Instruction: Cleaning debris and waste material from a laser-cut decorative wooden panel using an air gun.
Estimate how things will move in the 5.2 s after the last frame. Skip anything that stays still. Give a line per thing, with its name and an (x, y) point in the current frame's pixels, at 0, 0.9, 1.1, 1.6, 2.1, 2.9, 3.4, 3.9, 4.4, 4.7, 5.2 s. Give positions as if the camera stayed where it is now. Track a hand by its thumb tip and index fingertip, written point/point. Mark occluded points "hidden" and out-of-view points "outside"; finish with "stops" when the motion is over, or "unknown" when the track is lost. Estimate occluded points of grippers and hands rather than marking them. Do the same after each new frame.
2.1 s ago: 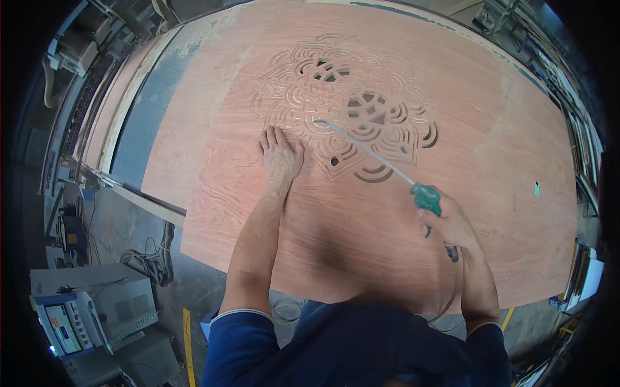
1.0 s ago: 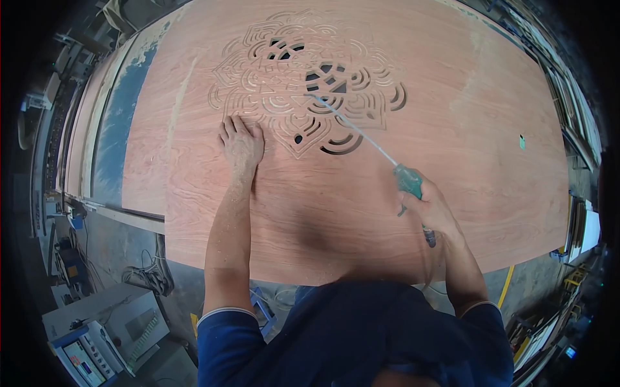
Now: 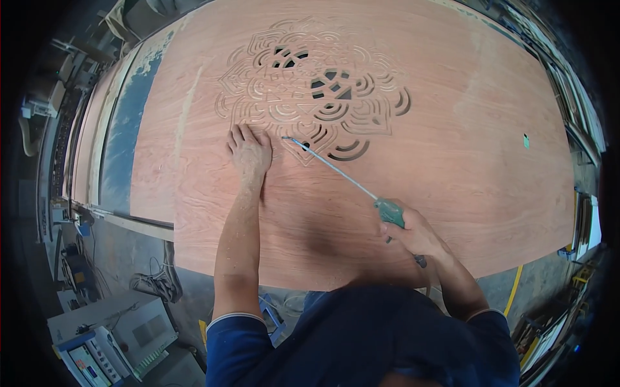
green air gun with long metal nozzle: (389, 212) (413, 178) (408, 172) (316, 75) (297, 63) (283, 94) (338, 66) (317, 43) (326, 35) (306, 28) (333, 28)
left hand: (262, 132)/(241, 123) (262, 134)/(242, 123) (263, 134)/(241, 123) (288, 144)/(272, 123) (294, 154)/(280, 129) stops
right hand: (382, 227)/(377, 208) (404, 191)/(403, 169) (400, 184)/(397, 161) (313, 90)/(314, 78) (290, 73)/(295, 68) (275, 113)/(283, 99) (326, 78)/(332, 70) (313, 54)/(319, 54) (322, 46)/(329, 47) (305, 40)/(310, 41) (327, 41)/(333, 43)

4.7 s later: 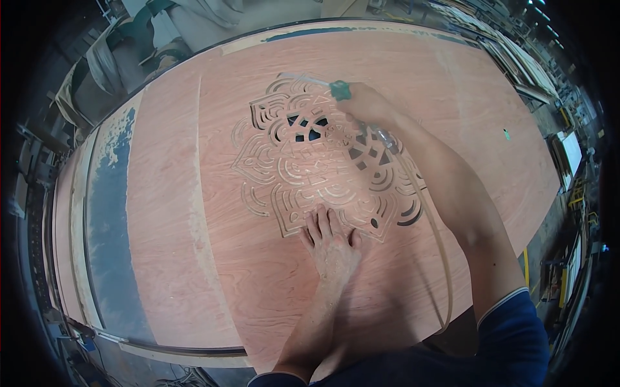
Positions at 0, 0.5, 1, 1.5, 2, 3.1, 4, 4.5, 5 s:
green air gun with long metal nozzle: (340, 91) (363, 87) (382, 93) (377, 97) (417, 114) (368, 83) (416, 77) (486, 133) (503, 282)
left hand: (353, 233)/(328, 210) (354, 234)/(329, 210) (353, 234)/(330, 211) (352, 235)/(329, 213) (349, 228)/(328, 207) (218, 228)/(211, 240) (218, 234)/(201, 244) (214, 232)/(203, 241) (219, 219)/(208, 231)
right hand: (342, 105)/(345, 106) (361, 103)/(364, 103) (380, 106)/(383, 106) (375, 111)/(373, 110) (414, 135)/(410, 129) (373, 99)/(372, 99) (416, 87)/(420, 88) (487, 140)/(482, 133) (495, 286)/(496, 272)

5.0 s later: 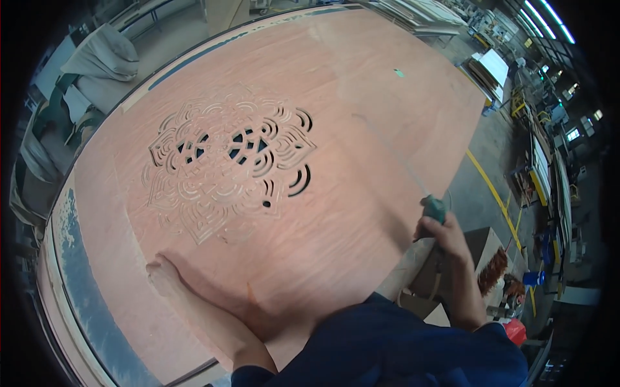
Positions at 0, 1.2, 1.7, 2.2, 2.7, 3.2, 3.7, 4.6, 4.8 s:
green air gun with long metal nozzle: (433, 209) (354, 99) (340, 90) (332, 86) (316, 82) (323, 108) (342, 158) (378, 213) (367, 216)
right hand: (423, 217)/(421, 202) (351, 112)/(347, 110) (341, 98)/(338, 97) (331, 96)/(329, 96) (314, 91)/(316, 92) (321, 117)/(315, 113) (344, 175)/(334, 167) (376, 221)/(368, 208) (362, 229)/(354, 213)

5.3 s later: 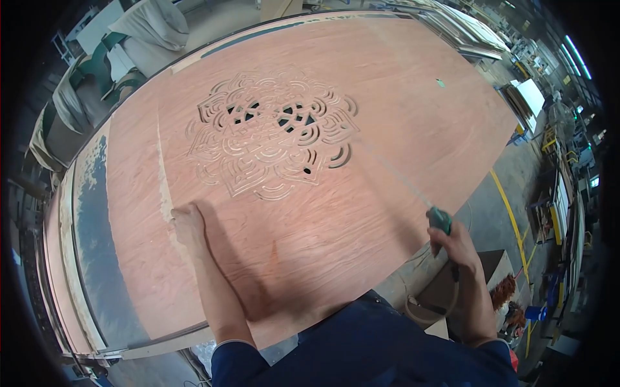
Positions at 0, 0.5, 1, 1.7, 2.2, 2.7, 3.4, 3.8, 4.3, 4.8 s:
green air gun with long metal nozzle: (439, 221) (412, 191) (404, 62) (290, 54) (256, 76) (279, 67) (383, 60) (430, 96) (435, 112) (452, 129)
left hand: (190, 204)/(177, 214) (214, 208)/(190, 200) (354, 248)/(330, 242) (365, 250)/(341, 250) (369, 250)/(343, 252) unknown
right hand: (431, 227)/(430, 215) (411, 198)/(406, 182) (399, 73)/(394, 69) (283, 69)/(286, 70) (257, 84)/(257, 85) (276, 82)/(280, 81) (385, 67)/(381, 67) (433, 101)/(423, 97) (441, 119)/(429, 113) (456, 136)/(446, 129)

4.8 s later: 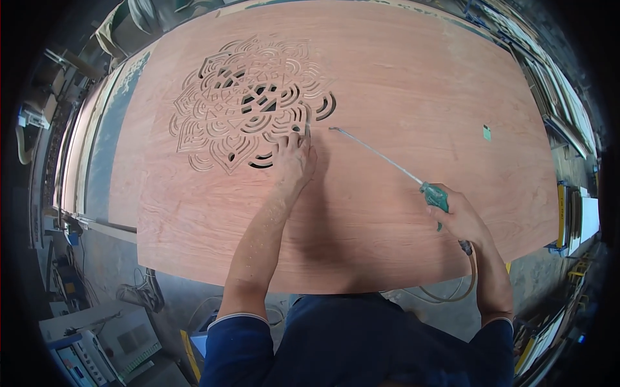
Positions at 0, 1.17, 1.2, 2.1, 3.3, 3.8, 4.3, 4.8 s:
green air gun with long metal nozzle: (434, 196) (427, 141) (428, 142) (417, 134) (426, 141) (426, 141) hidden hidden
left hand: (312, 148)/(306, 140) (307, 109)/(305, 96) (309, 109)/(306, 96) (317, 111)/(305, 93) (171, 286)/(165, 283) (242, 330)/(246, 329) (175, 316)/(179, 316) (156, 307)/(160, 308)
right hand: (428, 208)/(424, 191) (421, 151)/(418, 135) (422, 152)/(419, 137) (399, 140)/(400, 128) (451, 130)/(456, 125) (179, 206)/(178, 196) (111, 204)/(111, 198) (90, 226)/(91, 221)

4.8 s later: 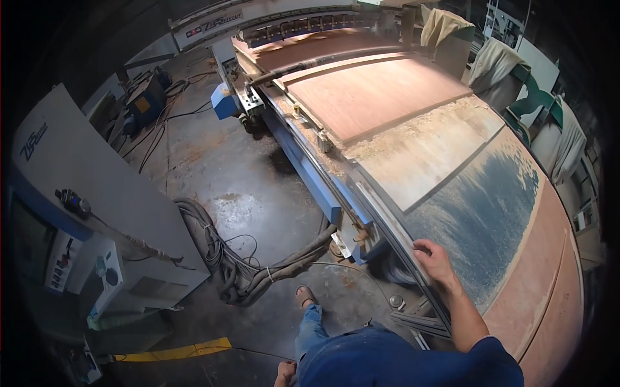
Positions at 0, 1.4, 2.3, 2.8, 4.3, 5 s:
left hand: (293, 361)/(293, 363) (218, 213)/(220, 216) (204, 214)/(208, 217) (199, 199)/(203, 206) (200, 190)/(200, 198) (209, 153)/(207, 159)
right hand: (415, 255)/(413, 245) (321, 118)/(335, 116) (320, 122)/(340, 122) (329, 153)/(350, 155) (319, 130)/(335, 125) (318, 130)/(338, 130)

